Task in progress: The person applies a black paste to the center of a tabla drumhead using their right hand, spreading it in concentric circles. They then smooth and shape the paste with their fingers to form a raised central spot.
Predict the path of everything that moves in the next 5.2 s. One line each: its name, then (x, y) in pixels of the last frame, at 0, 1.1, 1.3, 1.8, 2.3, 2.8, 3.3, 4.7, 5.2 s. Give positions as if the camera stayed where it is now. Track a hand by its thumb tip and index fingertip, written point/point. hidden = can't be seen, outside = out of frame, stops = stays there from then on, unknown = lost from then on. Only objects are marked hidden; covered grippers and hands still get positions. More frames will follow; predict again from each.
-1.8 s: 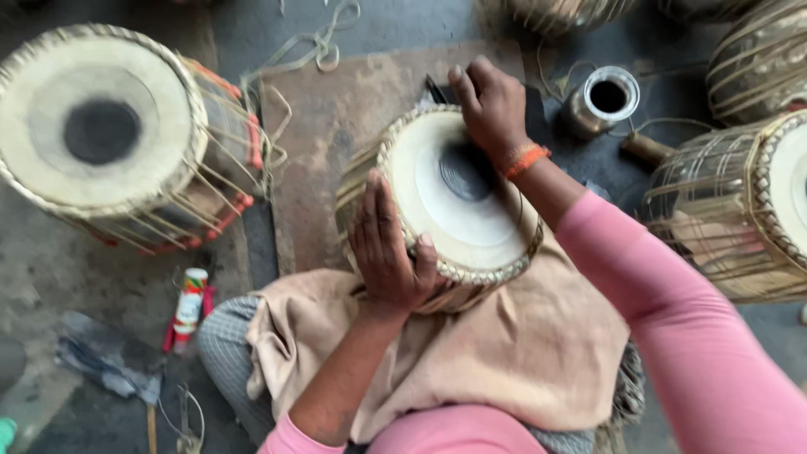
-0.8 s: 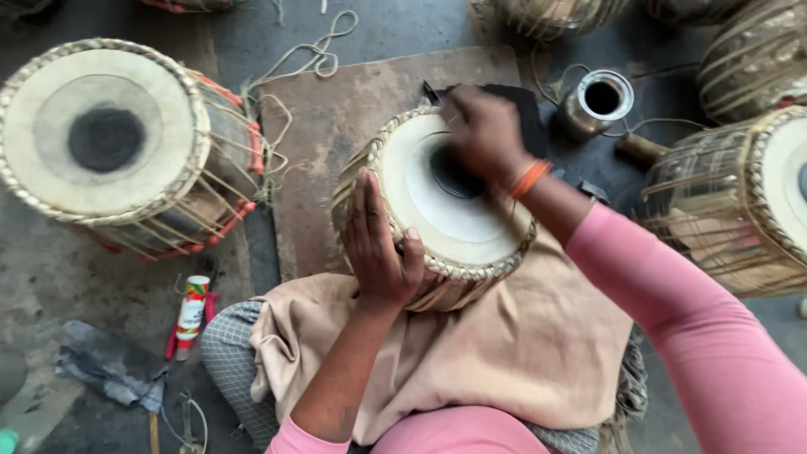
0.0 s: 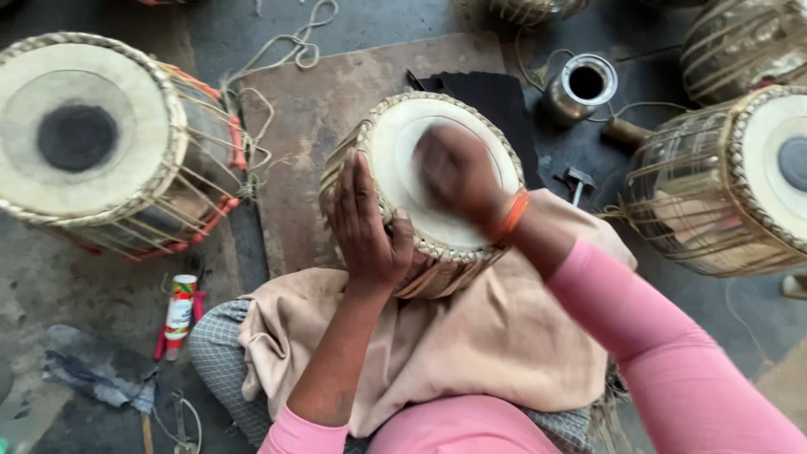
tabla drum with braided rim and black center spot: (431, 187) (427, 191) (424, 191) (428, 189) (422, 198) (417, 199) (385, 205) (415, 210) (412, 211)
small dark polishing stone: (431, 164) hidden hidden hidden hidden (370, 208) (528, 76) hidden hidden
left hand: (400, 210)/(356, 159) (399, 223)/(354, 170) (399, 221)/(354, 168) (406, 222)/(364, 170) (395, 226)/(348, 176) (371, 239)/(329, 190) (320, 245)/(285, 196) (345, 252)/(324, 203) (421, 234)/(401, 184)
right hand: (426, 150)/(430, 157) (424, 102)/(423, 101) (413, 105)/(415, 110) (398, 120)/(406, 108) (402, 83)/(419, 93) (400, 99)/(404, 101) (532, 37)/(521, 36) (461, 149)/(433, 122) (461, 142)/(430, 117)

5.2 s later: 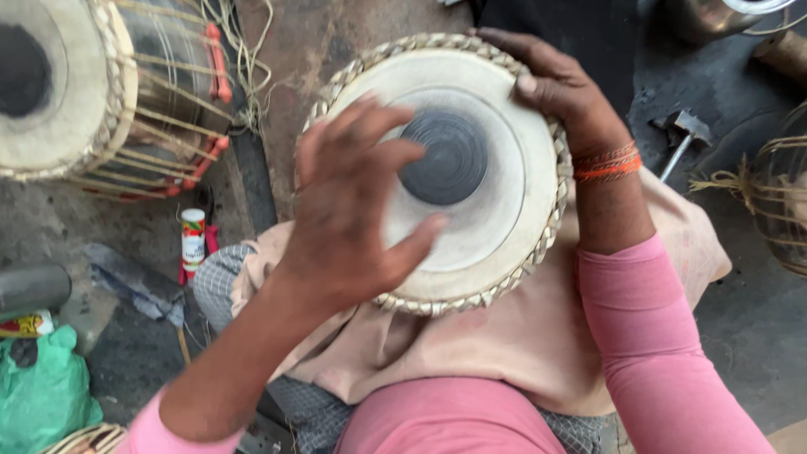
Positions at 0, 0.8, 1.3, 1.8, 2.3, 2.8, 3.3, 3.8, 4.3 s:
tabla drum with braided rim and black center spot: (435, 174) (426, 177) (366, 185) (384, 181) (378, 187) stops
black cloth: (574, 32) (574, 32) (574, 32) (551, 31) stops
left hand: (434, 222)/(413, 155) (460, 180)/(403, 81) (423, 208)/(365, 125) (470, 253)/(452, 170) (468, 261)/(447, 177) (468, 269)/(449, 188) (471, 273)/(450, 190) (472, 269)/(450, 188) (474, 265)/(452, 185)
right hand: (514, 86)/(479, 33) (501, 83)/(468, 38) (491, 47)/(478, 41) (567, 45)/(574, 24) (578, 30)/outside (524, 89)/(536, 44) (515, 93)/(542, 40) (525, 80)/(550, 32) (573, 33)/(559, 42)

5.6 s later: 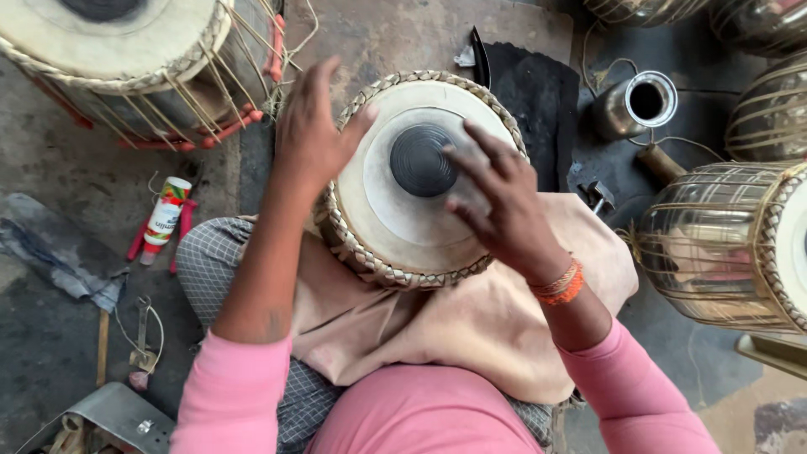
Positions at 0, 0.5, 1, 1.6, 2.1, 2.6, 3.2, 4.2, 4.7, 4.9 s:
tabla drum with braided rim and black center spot: (422, 180) (424, 182) (425, 181) (427, 179) (428, 177) (414, 157) (435, 162) (427, 182) (437, 177) (439, 177)
left hand: (378, 112)/(334, 58) (400, 120)/(385, 80) (398, 118)/(384, 82) (399, 120)/(382, 82) (396, 118)/(378, 79) (351, 138)/(311, 115) (380, 226)/(341, 239) (411, 105)/(389, 75) (433, 104)/(404, 70) (434, 102)/(405, 71)
right hand: (447, 198)/(449, 143) (444, 215)/(441, 169) (445, 223)/(444, 164) (430, 234)/(430, 170) (431, 229)/(437, 180) (480, 149)/(509, 99) (488, 85)/(499, 50) (466, 99)/(486, 50) (437, 243)/(433, 190) (438, 251)/(432, 196)

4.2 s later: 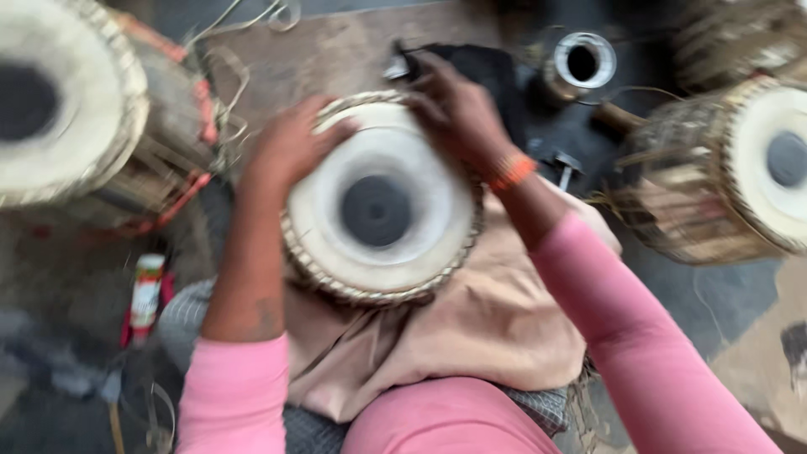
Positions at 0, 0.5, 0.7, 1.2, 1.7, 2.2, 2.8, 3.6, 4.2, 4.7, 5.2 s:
tabla drum with braided rim and black center spot: (382, 199) (398, 192) (401, 191) (398, 190) (397, 188) (319, 196) (341, 205) (376, 196) (383, 196) (330, 215) (307, 193)
left hand: (353, 127)/(327, 103) (373, 122)/(340, 95) (373, 119)/(341, 96) (371, 118)/(340, 98) (365, 116)/(336, 93) (268, 152)/(226, 150) (289, 143)/(270, 116) (337, 123)/(320, 90) (347, 126)/(324, 97) (290, 146)/(287, 107) (276, 145)/(260, 103)
right hand: (401, 109)/(407, 58) (408, 255)/(389, 206) (410, 263)/(389, 212) (407, 254)/(387, 203) (397, 259)/(393, 209) (377, 226)/(379, 174) (545, 156)/(583, 112) (477, 216)/(476, 159) (410, 258)/(392, 204) (360, 270)/(343, 227) (379, 189)/(387, 129)

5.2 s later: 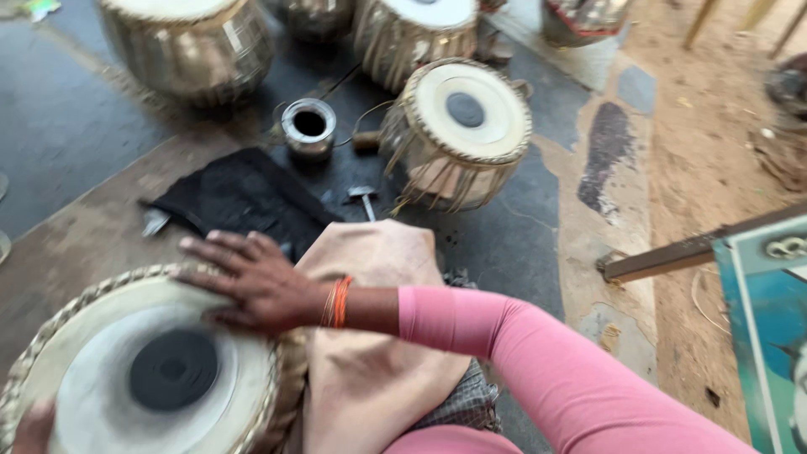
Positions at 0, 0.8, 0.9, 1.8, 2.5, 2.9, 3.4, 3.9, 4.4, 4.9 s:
tabla drum with braided rim and black center spot: (151, 385) (195, 352) (195, 351) (196, 353) (200, 348) (196, 351) (194, 352) (214, 331) (213, 333) (208, 334)
left hand: (74, 370)/(25, 344) (127, 320)/(79, 304) (127, 322)/(80, 304) (121, 326)/(76, 308) (121, 319)/(72, 298) (130, 320)/(77, 300) (125, 332)/(66, 325) (150, 311)/(89, 287) (150, 316)/(103, 299) (145, 324)/(92, 322)
right hand: (203, 332)/(168, 280) (273, 376)/(225, 341) (272, 374)/(224, 341) (264, 362)/(220, 327) (239, 294)/(203, 251) (259, 351)/(214, 320) (248, 344)/(207, 309) (236, 342)/(191, 301) (259, 354)/(207, 322) (245, 340)/(201, 305)

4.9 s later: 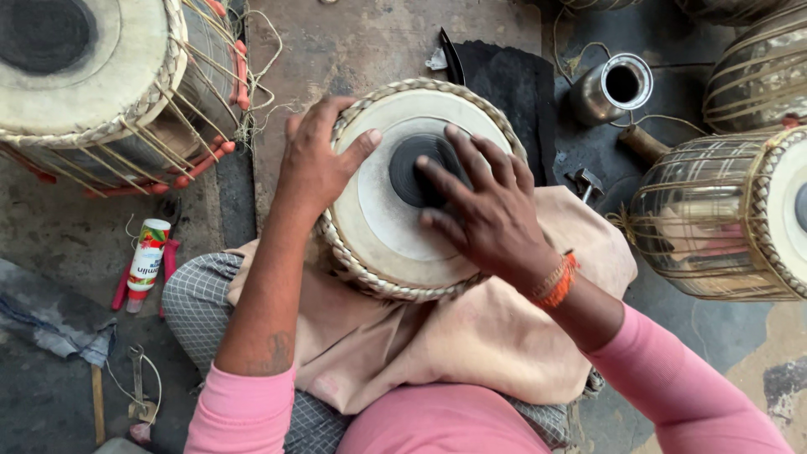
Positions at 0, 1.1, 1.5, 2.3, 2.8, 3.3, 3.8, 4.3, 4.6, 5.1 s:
left hand: (380, 137)/(351, 103) (364, 148)/(327, 115) (380, 136)/(353, 80) (357, 150)/(311, 128) (382, 135)/(354, 87) (376, 142)/(346, 99) (355, 132)/(311, 74) (366, 135)/(345, 84) (366, 135)/(342, 85) (363, 135)/(332, 93)
right hand: (435, 218)/(435, 163) (430, 215)/(432, 161) (425, 234)/(415, 181) (431, 225)/(429, 172) (430, 245)/(423, 193) (434, 239)/(428, 191) (443, 236)/(444, 192) (434, 246)/(426, 195) (431, 256)/(422, 202) (433, 257)/(425, 203)

